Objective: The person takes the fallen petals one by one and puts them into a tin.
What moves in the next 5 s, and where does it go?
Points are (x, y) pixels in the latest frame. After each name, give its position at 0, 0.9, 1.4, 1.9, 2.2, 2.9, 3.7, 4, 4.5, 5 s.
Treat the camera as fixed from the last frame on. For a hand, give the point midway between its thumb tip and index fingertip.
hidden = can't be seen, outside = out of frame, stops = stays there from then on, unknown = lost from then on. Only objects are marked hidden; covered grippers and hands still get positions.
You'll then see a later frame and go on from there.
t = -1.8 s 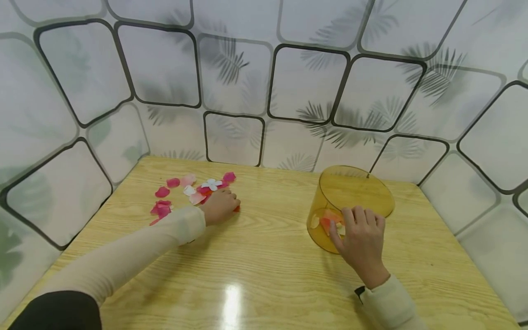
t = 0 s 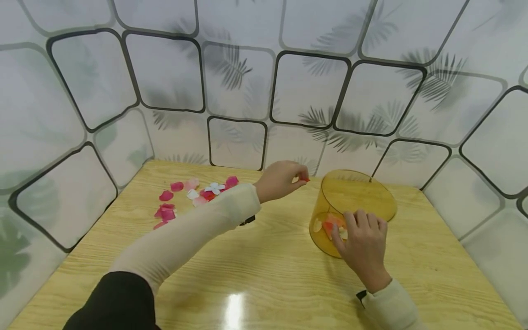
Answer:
orange-red petal: (305, 180) (322, 240) stops
red petal: hidden hidden hidden hidden hidden hidden (182, 221) (186, 216) (200, 202) (250, 188)
bright pink petal: hidden hidden hidden hidden (176, 229) (176, 229) (192, 226) stops
left hand: (306, 184) (329, 191) (281, 204) (228, 204) (207, 210) (181, 225) (185, 218) (190, 214) (203, 202) (252, 186)

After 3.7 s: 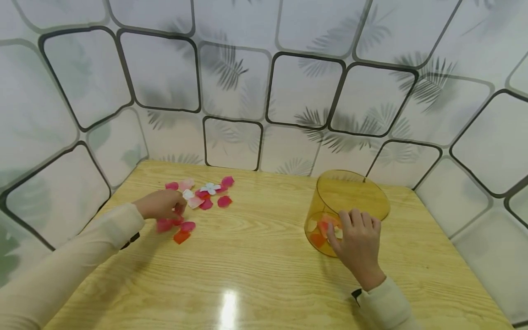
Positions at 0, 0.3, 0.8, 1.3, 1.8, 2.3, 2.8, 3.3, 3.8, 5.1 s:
red petal: (177, 221) (182, 216) (196, 202) (246, 188) (318, 181) (331, 196) (321, 233) (321, 233) hidden hidden
left hand: (180, 218) (185, 214) (199, 202) (248, 186) (317, 179) (341, 182) (322, 183) (248, 184) (202, 198) (196, 197)

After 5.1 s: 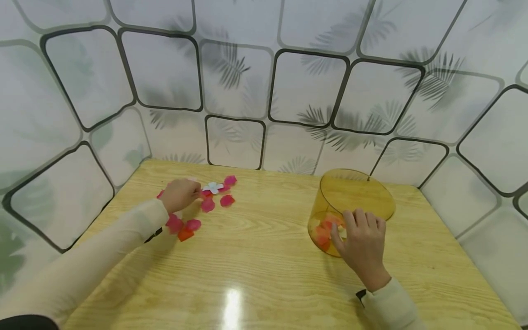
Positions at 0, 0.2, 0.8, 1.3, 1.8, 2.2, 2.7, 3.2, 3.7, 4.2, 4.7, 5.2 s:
pale pink petal: (199, 198) (210, 195) (252, 181) (323, 173) hidden hidden hidden hidden hidden hidden hidden hidden
left hand: (198, 196) (200, 195) (255, 185) (323, 177) (338, 183) (323, 184) (256, 182) (209, 206) (211, 210) (214, 211) stops

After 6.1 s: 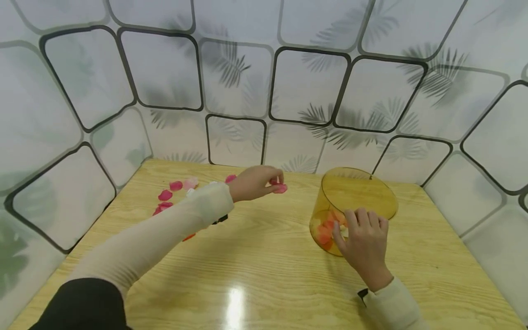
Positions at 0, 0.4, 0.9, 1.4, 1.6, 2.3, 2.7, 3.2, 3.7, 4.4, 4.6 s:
magenta petal: (280, 189) (329, 180) hidden hidden hidden hidden hidden hidden hidden hidden hidden
bright pink petal: (195, 224) (195, 224) (195, 224) (195, 224) (195, 224) (195, 224) (196, 224) (200, 214) (205, 211) (228, 199) (233, 199)
orange-red petal: (189, 237) (189, 237) (189, 237) (189, 237) (189, 237) (189, 237) (186, 231) (193, 224) (199, 223) (223, 205) (226, 209)
left hand: (281, 188) (330, 179) (331, 174) (269, 189) (237, 202) (197, 223) (197, 219) (202, 211) (207, 209) (230, 195) (233, 198)

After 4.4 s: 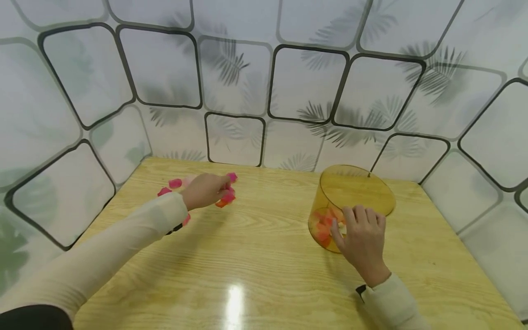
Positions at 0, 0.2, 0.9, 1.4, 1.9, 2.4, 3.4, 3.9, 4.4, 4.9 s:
bright pink petal: (227, 196) (233, 196) (240, 194) (301, 174) (334, 170) hidden hidden hidden hidden hidden
orange-red petal: (222, 203) (225, 207) (227, 220) (227, 220) (227, 220) (227, 220) (227, 220) (229, 219) (230, 219) (250, 197)
left hand: (229, 192) (233, 196) (241, 196) (300, 174) (332, 169) (330, 170) (226, 220) (228, 219) (228, 217) (251, 197)

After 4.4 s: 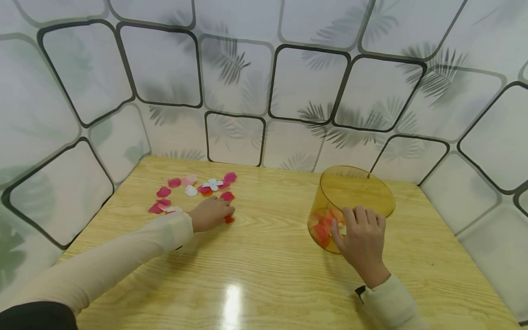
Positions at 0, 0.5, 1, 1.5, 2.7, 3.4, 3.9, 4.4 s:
orange-red petal: (229, 219) (250, 197) (322, 180) (339, 202) hidden hidden hidden hidden
crimson petal: (227, 197) (227, 197) (227, 197) (227, 197) (227, 197) (228, 198) (228, 197) (233, 178)
left hand: (227, 217) (251, 197) (321, 181) (345, 186) (222, 195) (228, 200) (226, 197) (235, 180)

